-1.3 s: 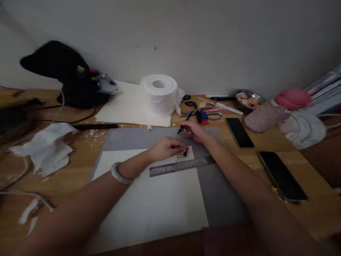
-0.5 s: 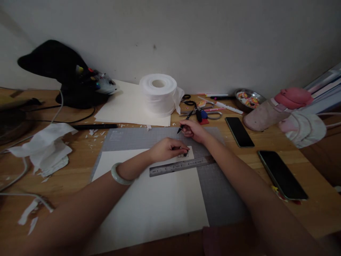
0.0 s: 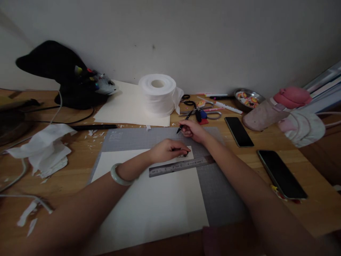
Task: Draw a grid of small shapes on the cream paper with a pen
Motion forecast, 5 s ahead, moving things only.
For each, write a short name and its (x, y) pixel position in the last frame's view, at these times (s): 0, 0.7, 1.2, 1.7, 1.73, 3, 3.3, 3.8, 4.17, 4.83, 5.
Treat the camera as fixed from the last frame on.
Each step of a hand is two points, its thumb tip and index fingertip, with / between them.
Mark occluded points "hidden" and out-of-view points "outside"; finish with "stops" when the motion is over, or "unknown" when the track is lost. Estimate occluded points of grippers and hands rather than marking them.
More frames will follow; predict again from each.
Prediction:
black pen: (184, 122) (184, 122) (241, 89) (209, 160) (206, 159) (195, 167) (197, 165) (203, 149) stops
right hand: (178, 122)/(182, 126) (177, 122)/(181, 126) (217, 87)/(217, 95) (194, 160)/(192, 163) (193, 160)/(191, 163) (189, 163)/(187, 165) (190, 161)/(188, 164) (193, 150)/(194, 153) stops

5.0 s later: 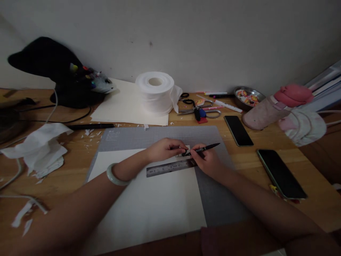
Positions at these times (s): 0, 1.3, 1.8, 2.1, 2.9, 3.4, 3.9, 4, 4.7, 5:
black pen: (201, 149) (177, 133) (177, 133) (177, 133) (181, 130) (183, 126) stops
right hand: (191, 151)/(191, 153) (177, 140)/(178, 144) (178, 141)/(179, 144) (178, 141)/(180, 143) (178, 137)/(180, 139) (179, 131)/(180, 132) stops

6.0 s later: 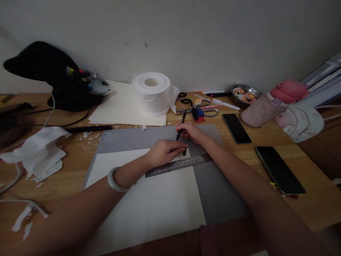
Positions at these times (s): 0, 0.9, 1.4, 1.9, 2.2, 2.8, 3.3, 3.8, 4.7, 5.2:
black pen: (181, 126) (182, 125) (193, 117) (212, 158) (204, 162) (201, 161) (202, 162) (202, 163) (200, 171) (200, 170)
right hand: (176, 129)/(179, 130) (176, 128)/(180, 130) (184, 115)/(187, 119) (199, 157)/(198, 162) (193, 161)/(192, 164) (190, 162)/(188, 163) (190, 162)/(188, 163) (190, 162)/(187, 161) (189, 164)/(185, 164) (190, 164)/(186, 165)

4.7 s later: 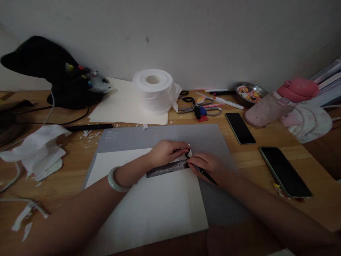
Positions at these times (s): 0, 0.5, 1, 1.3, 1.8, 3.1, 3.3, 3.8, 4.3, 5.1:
black pen: (202, 172) (203, 171) (204, 168) (210, 160) (208, 154) (196, 135) (184, 132) (183, 132) (184, 133) (191, 127)
left hand: (186, 152)/(190, 149) (187, 151)/(191, 149) (187, 151)/(191, 149) (186, 151)/(190, 149) (186, 151)/(190, 150) (186, 151)/(189, 151) (185, 152)/(189, 151) (185, 152)/(190, 152) (185, 151)/(189, 151) (170, 129)/(171, 130)
right hand: (192, 165)/(187, 165) (193, 164)/(188, 165) (193, 164)/(189, 164) (195, 158)/(192, 158) (195, 153)/(191, 155) (188, 133)/(190, 139) (178, 137)/(183, 142) (177, 141)/(182, 145) (178, 139)/(185, 144) (184, 124)/(185, 130)

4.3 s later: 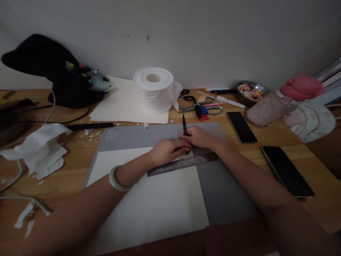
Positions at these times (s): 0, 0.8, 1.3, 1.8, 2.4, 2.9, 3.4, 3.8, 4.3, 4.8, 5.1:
black pen: (185, 132) (192, 126) (191, 126) (191, 126) (191, 125) (189, 128) (194, 123) stops
black pen cap: hidden (172, 131) (174, 133) (173, 138) (171, 139) (174, 135) (176, 134) stops
left hand: (186, 150)/(190, 150) (171, 128)/(172, 129) (173, 130)/(173, 131) (174, 130)/(172, 134) (172, 128)/(170, 134) (173, 129)/(171, 132) (169, 130)/(172, 131) (171, 130)/(174, 131) (172, 131)/(175, 130) (177, 136)/(177, 129) (177, 136)/(179, 130)
right hand: (179, 138)/(186, 143) (185, 123)/(186, 129) (184, 123)/(186, 129) (184, 123)/(186, 129) (182, 125)/(188, 131) (182, 129)/(188, 136) (188, 116)/(188, 126) (188, 116)/(187, 125) (190, 116)/(189, 124) (191, 116)/(191, 122) (190, 118)/(191, 123)

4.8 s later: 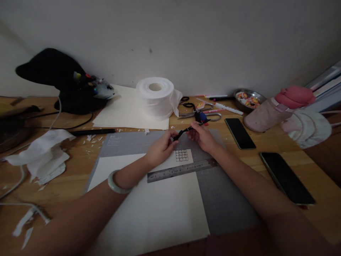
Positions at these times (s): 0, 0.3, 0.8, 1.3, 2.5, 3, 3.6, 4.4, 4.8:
black pen: (193, 128) (193, 128) (191, 131) (190, 131) (186, 136) stops
left hand: (176, 141)/(177, 135) (177, 142)/(178, 136) (176, 139)/(179, 136) (173, 140)/(177, 139) (171, 138)/(171, 137) (171, 139)/(172, 136) (169, 137)/(171, 133) (170, 139)/(171, 133) (170, 140)/(171, 132)
right hand: (191, 122)/(191, 128) (189, 124)/(191, 129) (187, 129)/(188, 132) (186, 131)/(186, 134) (179, 135)/(184, 149) (178, 140)/(183, 150) (195, 176)/(193, 170) (194, 184)/(190, 174) (193, 176)/(183, 170)

